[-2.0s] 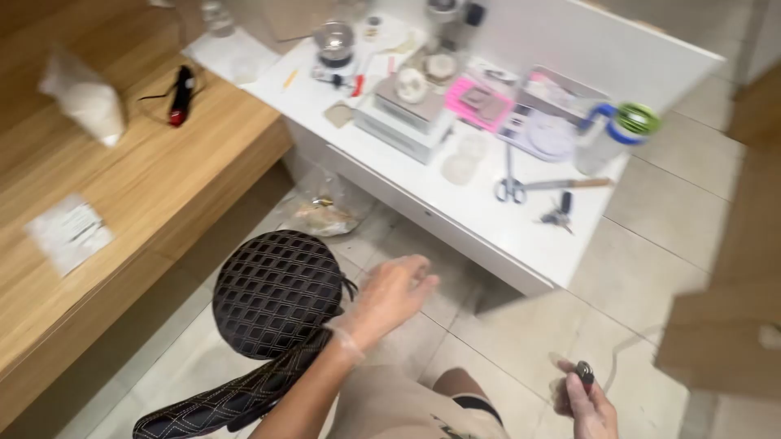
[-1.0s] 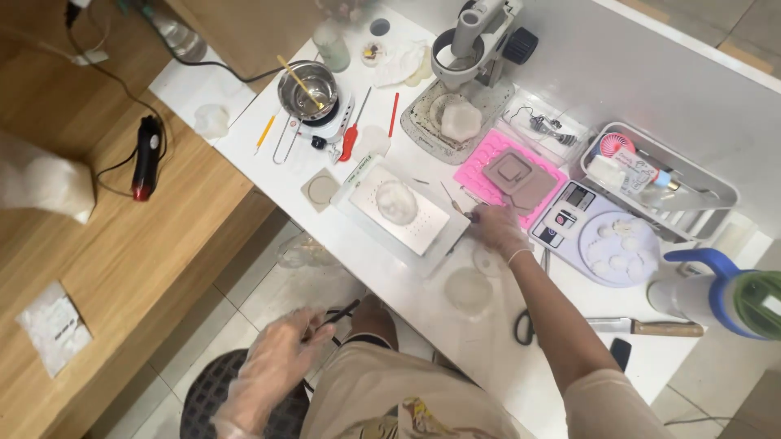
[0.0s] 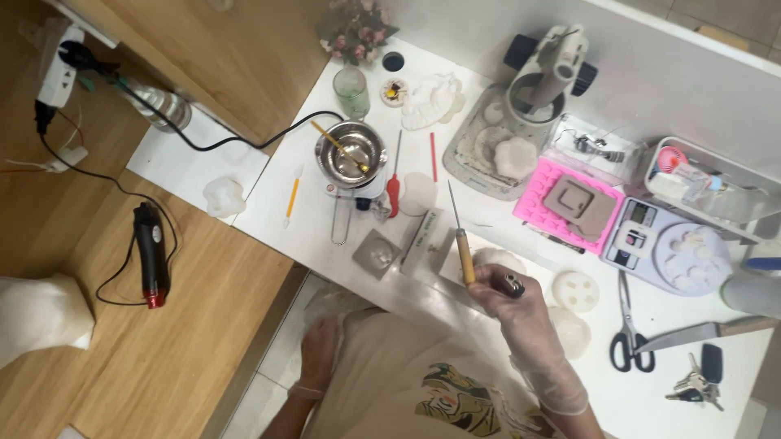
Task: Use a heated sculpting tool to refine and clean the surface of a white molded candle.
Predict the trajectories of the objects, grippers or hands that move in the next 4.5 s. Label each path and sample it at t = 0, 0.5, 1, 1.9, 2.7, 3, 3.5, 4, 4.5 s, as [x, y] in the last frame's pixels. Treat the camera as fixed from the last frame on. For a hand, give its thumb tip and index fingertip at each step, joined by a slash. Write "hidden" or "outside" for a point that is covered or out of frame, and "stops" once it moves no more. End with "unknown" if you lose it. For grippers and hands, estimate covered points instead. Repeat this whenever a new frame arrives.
red lighter: [512, 287] [497, 280] [511, 289] [545, 275] [505, 264] [413, 282] [350, 359] [360, 360] [350, 363]
wooden-handled needle tool: [463, 248] [447, 243] [465, 253] [449, 231] [409, 250] [309, 322] outside outside outside
left hand: [333, 314]/[339, 326] [310, 381]/[317, 385] [303, 261]/[311, 246] [450, 242]/[447, 219] [412, 261]/[403, 232] [303, 334]/[290, 325] outside outside outside
right hand: [473, 288]/[469, 281] [460, 288]/[456, 283] [473, 294]/[468, 290] [562, 240]/[525, 278] [515, 227]/[504, 283] [403, 250]/[425, 298] [325, 333]/[361, 366] [334, 340]/[367, 372] [328, 345]/[350, 377]

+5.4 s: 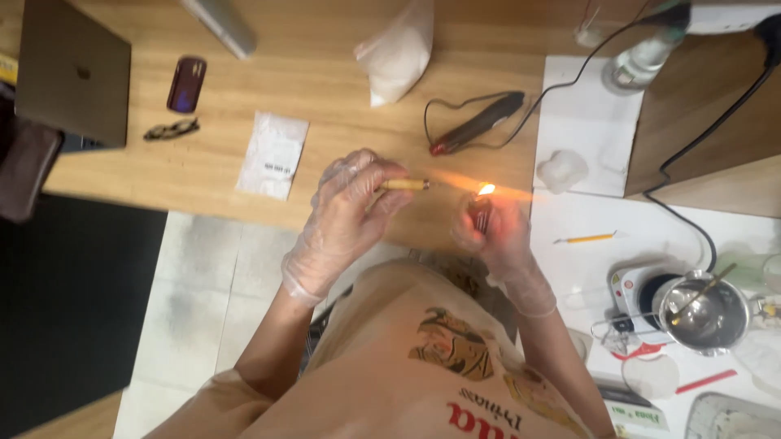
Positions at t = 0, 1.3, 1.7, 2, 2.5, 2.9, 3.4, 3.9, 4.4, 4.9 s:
left hand: [410, 199]/[403, 183] [415, 198]/[408, 185] [411, 199]/[402, 182] [414, 199]/[403, 182] [418, 204]/[407, 187] [417, 203]/[408, 185] [417, 204]/[408, 186] [422, 203]/[411, 187] stops

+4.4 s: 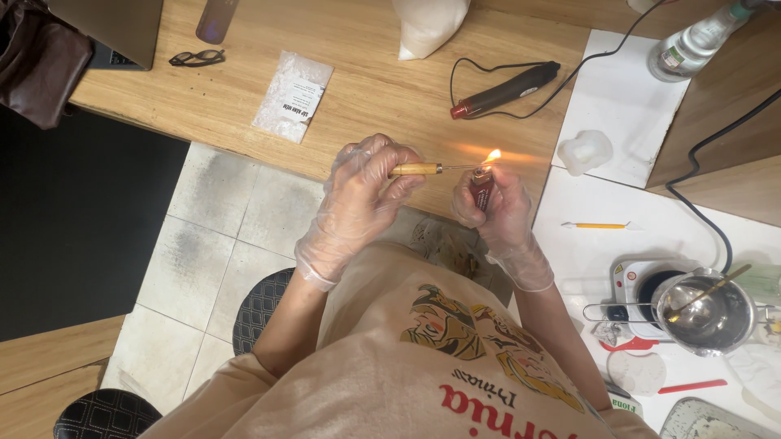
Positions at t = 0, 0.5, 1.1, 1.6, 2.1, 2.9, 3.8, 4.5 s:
red lighter: [482, 189] [484, 191] [485, 191] [486, 191] [489, 192] [480, 192] [544, 267] [544, 267]
wooden-handled needle tool: [427, 168] [427, 167] [428, 168] [427, 168] [428, 169] [449, 168] outside outside
left hand: [423, 181]/[413, 162] [421, 180]/[411, 162] [421, 181]/[413, 161] [421, 181]/[413, 163] [421, 182]/[413, 164] [443, 175]/[460, 188] outside outside
right hand: [499, 164]/[473, 202] [497, 162]/[477, 208] [500, 162]/[476, 201] [503, 162]/[478, 205] [503, 166]/[480, 206] [484, 208]/[491, 206] outside outside

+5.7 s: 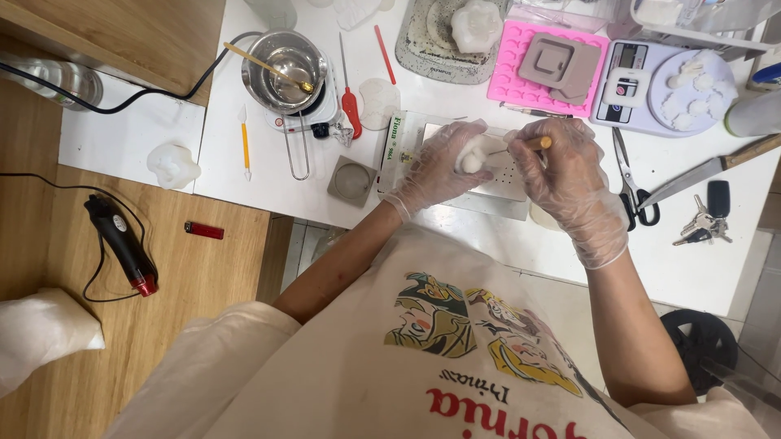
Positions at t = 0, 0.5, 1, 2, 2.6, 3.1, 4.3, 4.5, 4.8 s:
wooden-handled needle tool: [525, 145] [520, 144] [517, 144] [509, 150] [510, 146] [569, 133] [560, 153] [550, 152] [545, 153]
right hand: [509, 145]/[525, 140] [506, 145]/[521, 142] [502, 148]/[513, 142] [511, 152]/[522, 149] [510, 149]/[524, 151] [610, 135]/[617, 148] [590, 142]/[594, 150] [579, 140]/[583, 148] [572, 140]/[576, 151]

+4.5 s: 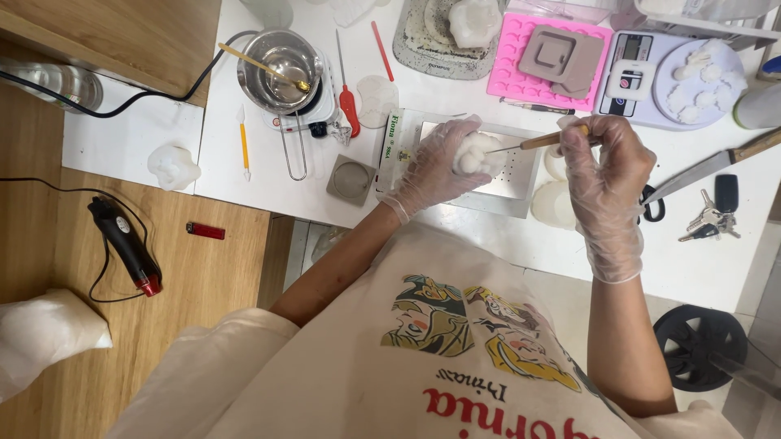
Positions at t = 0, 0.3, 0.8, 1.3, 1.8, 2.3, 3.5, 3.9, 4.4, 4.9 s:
wooden-handled needle tool: [539, 141] [534, 143] [534, 142] [534, 142] [532, 141] [520, 149] [520, 144] [519, 146] [517, 146] [498, 149]
right hand: [567, 128]/[572, 136] [560, 128]/[565, 140] [560, 128]/[566, 140] [559, 131]/[566, 145] [554, 130]/[564, 144] [526, 145]/[542, 157] [539, 137]/[549, 149] [536, 139]/[545, 145] [531, 143]/[539, 149] [496, 150]/[506, 150]

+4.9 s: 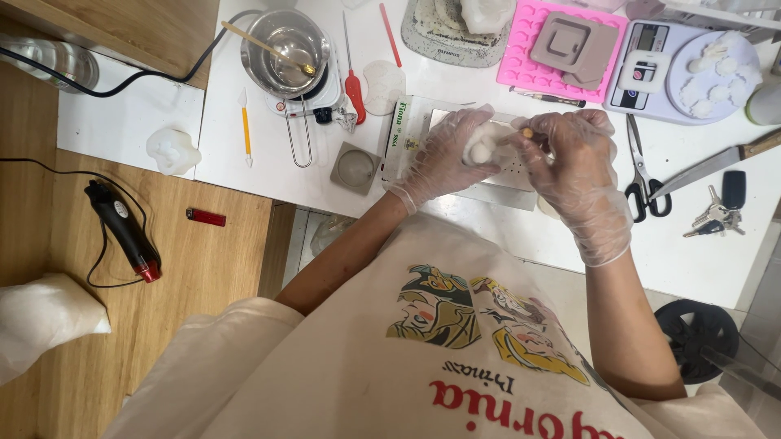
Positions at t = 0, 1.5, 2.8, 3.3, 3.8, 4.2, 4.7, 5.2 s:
wooden-handled needle tool: [516, 137] [698, 130] hidden [686, 134] [744, 123] outside outside outside
white molded candle: [487, 145] [570, 55] [570, 55] [538, 65] [541, 17] outside outside [699, 58]
thin white candle wick: hidden hidden outside [658, 68] [664, 46] [670, 20] hidden hidden
left hand: [499, 171]/[490, 111] outside outside [519, 105]/[544, 31] outside/[546, 2] outside outside [662, 118]/[703, 18]
right hand: [514, 138]/[525, 138] [766, 130]/[731, 134] [667, 9]/outside [687, 87]/[680, 91] [696, 79]/[692, 83] [703, 47]/[711, 62] outside outside

